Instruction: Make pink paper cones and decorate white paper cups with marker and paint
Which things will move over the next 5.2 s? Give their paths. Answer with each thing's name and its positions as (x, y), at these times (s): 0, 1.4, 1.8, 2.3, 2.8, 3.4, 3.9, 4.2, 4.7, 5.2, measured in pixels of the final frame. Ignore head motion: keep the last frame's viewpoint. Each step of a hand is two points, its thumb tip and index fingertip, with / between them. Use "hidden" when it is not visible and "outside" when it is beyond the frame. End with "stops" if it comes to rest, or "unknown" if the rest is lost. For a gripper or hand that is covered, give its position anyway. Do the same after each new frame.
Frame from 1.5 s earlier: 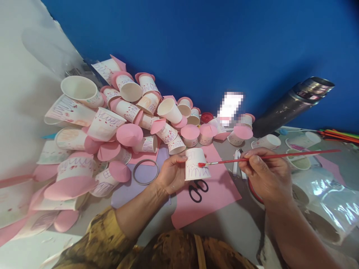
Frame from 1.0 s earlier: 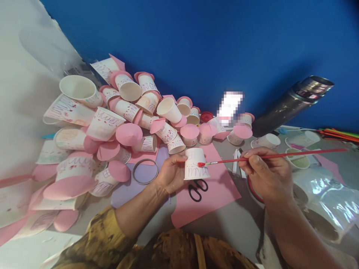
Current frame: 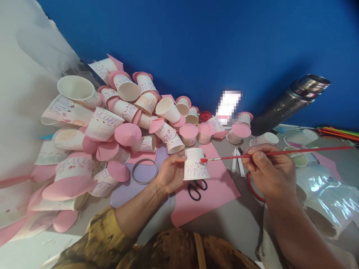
white decorated paper cup: (195, 164) (195, 164) (196, 166) (195, 165) (194, 164) (195, 165) (202, 168) (205, 165) (200, 155) (202, 156)
red paintbrush: (268, 154) (270, 154) (268, 155) (269, 155) (267, 155) (281, 151) (229, 179) (228, 171) (273, 154) (272, 156)
left hand: (186, 159)/(199, 152) (184, 159)/(198, 149) (185, 160)/(200, 150) (185, 160)/(201, 150) (183, 159)/(199, 150) (184, 160)/(200, 148) (191, 162)/(204, 149) (206, 186)/(205, 142) (204, 170)/(197, 139) (206, 174)/(198, 141)
right hand: (252, 151)/(251, 154) (255, 151)/(253, 154) (252, 153)/(250, 156) (254, 152)/(254, 154) (253, 154)/(251, 156) (265, 146)/(259, 148) (206, 189)/(210, 152) (208, 182)/(212, 149) (286, 156)/(270, 152) (264, 156)/(258, 155)

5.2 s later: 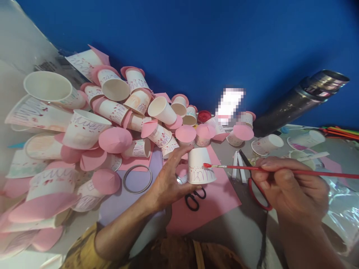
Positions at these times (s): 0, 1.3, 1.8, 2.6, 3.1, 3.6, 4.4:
red paintbrush: (283, 170) (290, 174) (296, 173) (303, 172) (302, 172) (303, 171) (308, 171)
left hand: (205, 187)/(196, 148) (206, 191)/(198, 151) (204, 192)/(198, 151) (206, 192)/(198, 151) stops
right hand: (273, 170)/(266, 168) (272, 171)/(263, 170) (279, 169)/(269, 168) (288, 168)/(277, 168) (284, 169)/(274, 169) (289, 169)/(275, 168) (291, 168)/(275, 167)

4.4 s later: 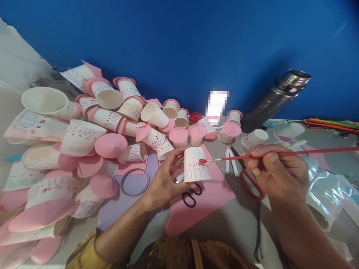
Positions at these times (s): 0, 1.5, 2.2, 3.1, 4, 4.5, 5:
red paintbrush: (277, 155) (285, 154) (283, 153) (287, 154) (284, 155) (289, 153) (288, 153)
left hand: (198, 188)/(187, 152) (194, 187)/(186, 149) (197, 190)/(189, 151) (194, 190)/(187, 149) (195, 190)/(187, 150) (192, 191)/(188, 150) (191, 191)/(189, 149)
right hand: (264, 153)/(253, 155) (272, 152)/(262, 155) (270, 152)/(259, 154) (273, 152)/(262, 156) (272, 153)/(260, 156) (275, 151)/(265, 155) (275, 152)/(263, 155)

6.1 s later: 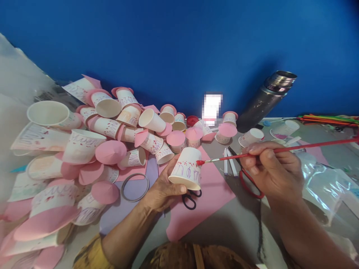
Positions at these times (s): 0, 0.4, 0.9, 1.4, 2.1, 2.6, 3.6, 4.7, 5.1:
white decorated paper cup: (187, 168) (187, 168) (188, 168) (195, 172) (190, 166) (191, 167) stops
red paintbrush: (274, 151) (275, 151) (257, 156) (210, 171) (265, 158) (259, 158) (259, 158) (265, 156) (266, 157)
left hand: (189, 191)/(191, 156) (190, 190)/(191, 157) (192, 191)/(188, 155) (197, 195)/(188, 150) (194, 183)/(185, 152) stops
right hand: (261, 150)/(252, 154) (262, 150)/(252, 155) (236, 160)/(236, 145) (201, 188)/(198, 159) (259, 154)/(246, 157) (241, 156)/(238, 158) (238, 157)/(235, 159) (245, 155)/(242, 156) (245, 154)/(242, 157)

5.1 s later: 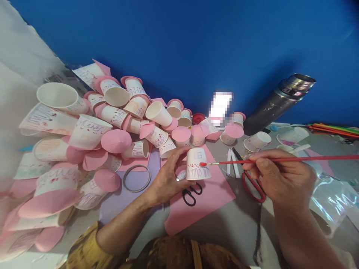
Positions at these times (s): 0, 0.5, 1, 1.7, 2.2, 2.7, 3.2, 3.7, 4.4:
white decorated paper cup: (197, 164) (197, 164) (198, 164) (198, 165) (198, 164) (196, 162) (185, 165) (179, 162) (177, 161)
red paintbrush: (277, 161) (279, 158) (283, 158) (277, 159) (280, 157) (286, 155) (294, 93) (205, 90) (171, 95)
left hand: (196, 181)/(191, 149) (197, 181)/(192, 149) (197, 183)/(192, 149) (197, 184)/(193, 150) (198, 184)/(192, 150) (197, 181)/(191, 149) (187, 180)/(179, 151) (183, 175)/(171, 149) (173, 173)/(169, 147)
right hand: (255, 155)/(250, 159) (258, 155)/(253, 157) (262, 153)/(258, 155) (254, 155)/(249, 158) (259, 153)/(253, 156) (263, 151)/(256, 154) (241, 105)/(236, 115) (198, 100)/(202, 104) (199, 112)/(200, 114)

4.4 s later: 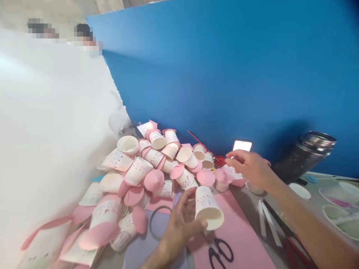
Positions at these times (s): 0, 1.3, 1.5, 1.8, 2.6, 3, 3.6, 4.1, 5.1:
white decorated paper cup: (208, 207) (227, 207) (223, 212) (210, 198) (225, 216) (223, 215) (226, 214) (227, 219) (209, 199)
left hand: (207, 221)/(198, 190) (215, 218)/(216, 226) (214, 217)/(215, 227) (209, 213)/(208, 224) (213, 218)/(211, 225) (213, 220)/(209, 224) (221, 231)/(220, 238) (217, 224)/(214, 230) (205, 211)/(200, 215)
right hand: (225, 159)/(225, 160) (231, 218)/(240, 196) (227, 223)/(234, 199) (238, 213)/(237, 191) (239, 224)/(232, 200) (244, 222)/(231, 205) (241, 218)/(236, 200) (242, 216)/(235, 197) (230, 164)/(228, 169)

